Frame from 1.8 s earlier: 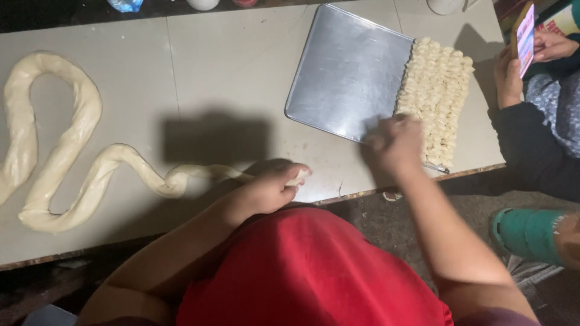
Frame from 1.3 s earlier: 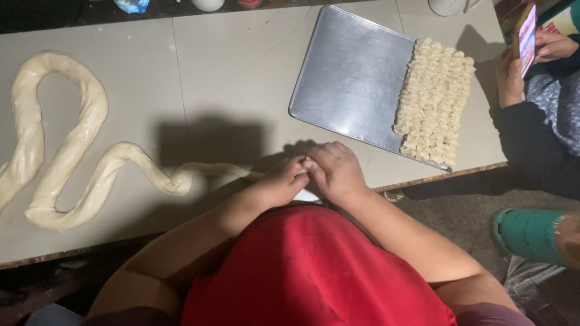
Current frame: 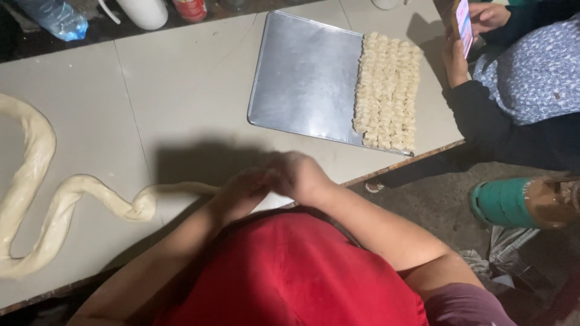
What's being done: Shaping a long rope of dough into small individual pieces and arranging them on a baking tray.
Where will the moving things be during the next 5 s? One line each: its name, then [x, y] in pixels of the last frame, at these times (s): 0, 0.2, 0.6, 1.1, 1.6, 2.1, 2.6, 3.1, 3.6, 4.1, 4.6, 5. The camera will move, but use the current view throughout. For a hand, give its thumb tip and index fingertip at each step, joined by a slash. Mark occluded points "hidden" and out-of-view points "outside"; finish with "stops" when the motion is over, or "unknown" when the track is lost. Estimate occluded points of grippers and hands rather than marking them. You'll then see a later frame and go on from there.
long dough rope: [25, 186] [28, 189] [28, 183] [25, 183] [6, 195] outside outside [9, 188] [8, 188] [16, 186] [9, 184] [10, 183]
small dough piece: hidden hidden hidden hidden [255, 186] [347, 145] [354, 117] hidden hidden hidden hidden hidden
left hand: [274, 184]/[278, 172] [276, 179]/[276, 178] [275, 185]/[276, 184] [267, 191]/[274, 174] [263, 193]/[256, 193] [211, 199]/[214, 195] [137, 207]/[150, 211] [121, 214]/[139, 215] [119, 215]/[136, 216] [123, 216]/[134, 215] [117, 213]/[134, 212] [118, 214]/[130, 213]
right hand: [261, 177]/[262, 163] [257, 174]/[262, 167] [335, 136]/[336, 135] [322, 151]/[324, 135] [254, 175]/[253, 169] [350, 149]/[348, 141] [343, 126]/[352, 113] [231, 22]/outside [221, 9]/outside [218, 11]/outside outside [218, 3]/outside

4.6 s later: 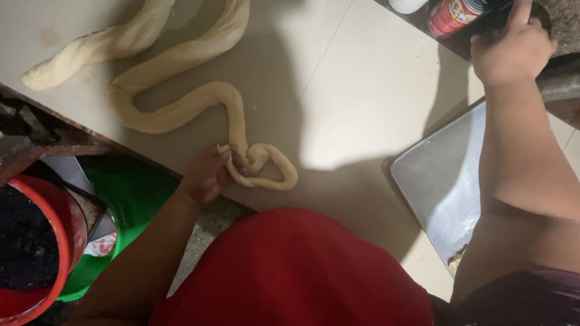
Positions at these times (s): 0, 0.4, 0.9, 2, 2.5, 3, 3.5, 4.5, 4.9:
long dough rope: [181, 58] [181, 57] [181, 57] [182, 56] [182, 55] [182, 56] [181, 55] [183, 70] [181, 72]
small dough piece: hidden hidden hidden hidden hidden hidden hidden [337, 196] [360, 206]
left hand: [229, 150]/[241, 161] [228, 150]/[237, 157] [228, 149]/[235, 156] [228, 148]/[237, 152] [228, 148]/[236, 154] [228, 149]/[238, 154] [227, 149]/[239, 151] [326, 202]/[350, 170] [326, 219]/[334, 209]
right hand: [476, 39]/outside [474, 47]/outside [477, 40]/outside [487, 36]/[519, 4] [480, 44]/outside [472, 47]/[511, 5] [469, 48]/outside [320, 204]/[328, 192] [352, 206]/[354, 196]

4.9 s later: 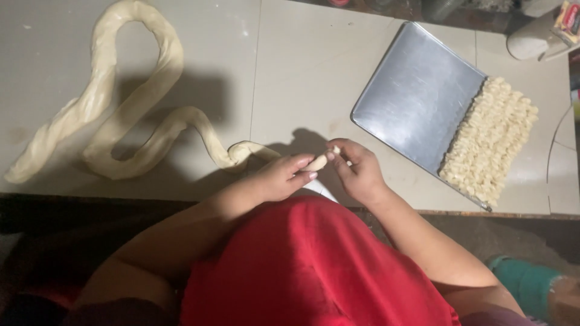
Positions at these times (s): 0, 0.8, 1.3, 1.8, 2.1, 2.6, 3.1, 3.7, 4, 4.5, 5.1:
long dough rope: [141, 101] [152, 112] [178, 82] [191, 71] [167, 88] [147, 86] [144, 78] [143, 92] [140, 99] [140, 97] [169, 79]
small dough piece: [335, 150] [377, 143] [500, 90] [487, 69] hidden hidden hidden hidden hidden hidden hidden
small dough piece: hidden hidden hidden hidden hidden hidden hidden hidden [305, 144] [319, 148] [480, 76]
left hand: [315, 176]/[318, 166] [339, 191]/[342, 186] [299, 159]/[293, 165] [309, 151]/[304, 156] [303, 159]/[302, 151] [250, 148]/[255, 149] [244, 143]/[257, 157] [297, 181]/[293, 134] [299, 173]/[292, 172] [313, 160]/[304, 161] [301, 149]/[294, 158]
right hand: [329, 154]/[327, 145] [360, 137]/[368, 141] [496, 96]/[502, 86] [486, 75]/[484, 77] [430, 91]/[433, 79] [371, 59]/[384, 29] [350, 5]/outside [294, 156]/[292, 154] [300, 154]/[299, 140] [299, 160]/[315, 141] [475, 85]/[481, 78]

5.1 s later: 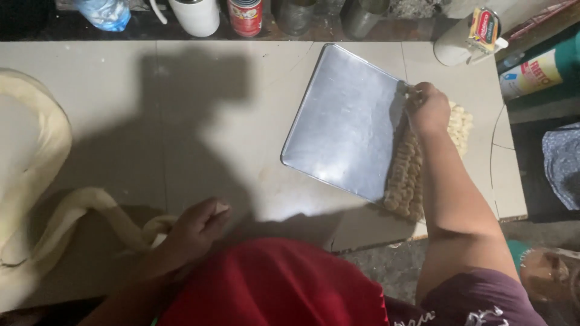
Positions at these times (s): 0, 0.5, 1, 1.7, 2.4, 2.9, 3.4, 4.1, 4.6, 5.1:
long dough rope: [34, 181] [33, 177] [12, 200] [26, 180] [23, 189] [14, 198] [12, 194] [24, 199] [33, 189] [31, 189]
small dough piece: hidden hidden [236, 207] [416, 101] hidden hidden hidden hidden hidden hidden
left hand: [227, 212]/[221, 222] [234, 216]/[242, 196] [234, 225]/[233, 220] [197, 219]/[196, 224] [206, 221]/[202, 222] [213, 228]/[212, 217] [167, 230]/[167, 226] [140, 239]/[152, 247] [146, 243]/[157, 244] [147, 237]/[149, 228]
right hand: [409, 100]/[415, 91] [336, 135]/[337, 138] [226, 214]/[225, 206] [412, 113]/[412, 102] [462, 272]/[455, 262] unknown

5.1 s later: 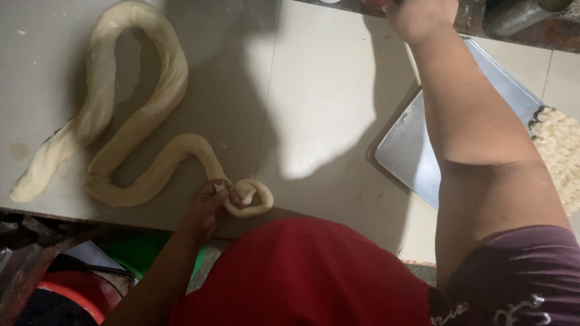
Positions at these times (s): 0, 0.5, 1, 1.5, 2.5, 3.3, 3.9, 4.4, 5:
right hand: [396, 3]/[404, 3] [395, 9]/outside [383, 7]/[397, 7] [400, 13]/[411, 6] [384, 10]/[400, 8] [390, 12]/[395, 7] [385, 3]/[395, 1] [401, 15]/[410, 1] [383, 14]/[397, 6]

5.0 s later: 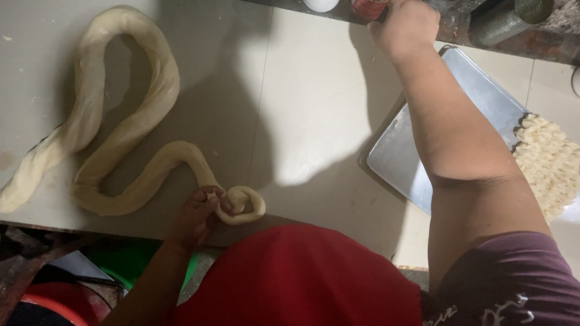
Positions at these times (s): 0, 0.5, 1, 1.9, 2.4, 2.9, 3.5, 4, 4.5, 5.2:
right hand: [373, 25]/[386, 18] [379, 18]/[392, 15] [370, 14]/[379, 12] [375, 18]/[372, 15] [375, 20]/[382, 19] [360, 18]/[360, 19] [377, 17]/[387, 20] [384, 29]/[398, 12] [384, 13]/[396, 14] [305, 154]/[297, 133]

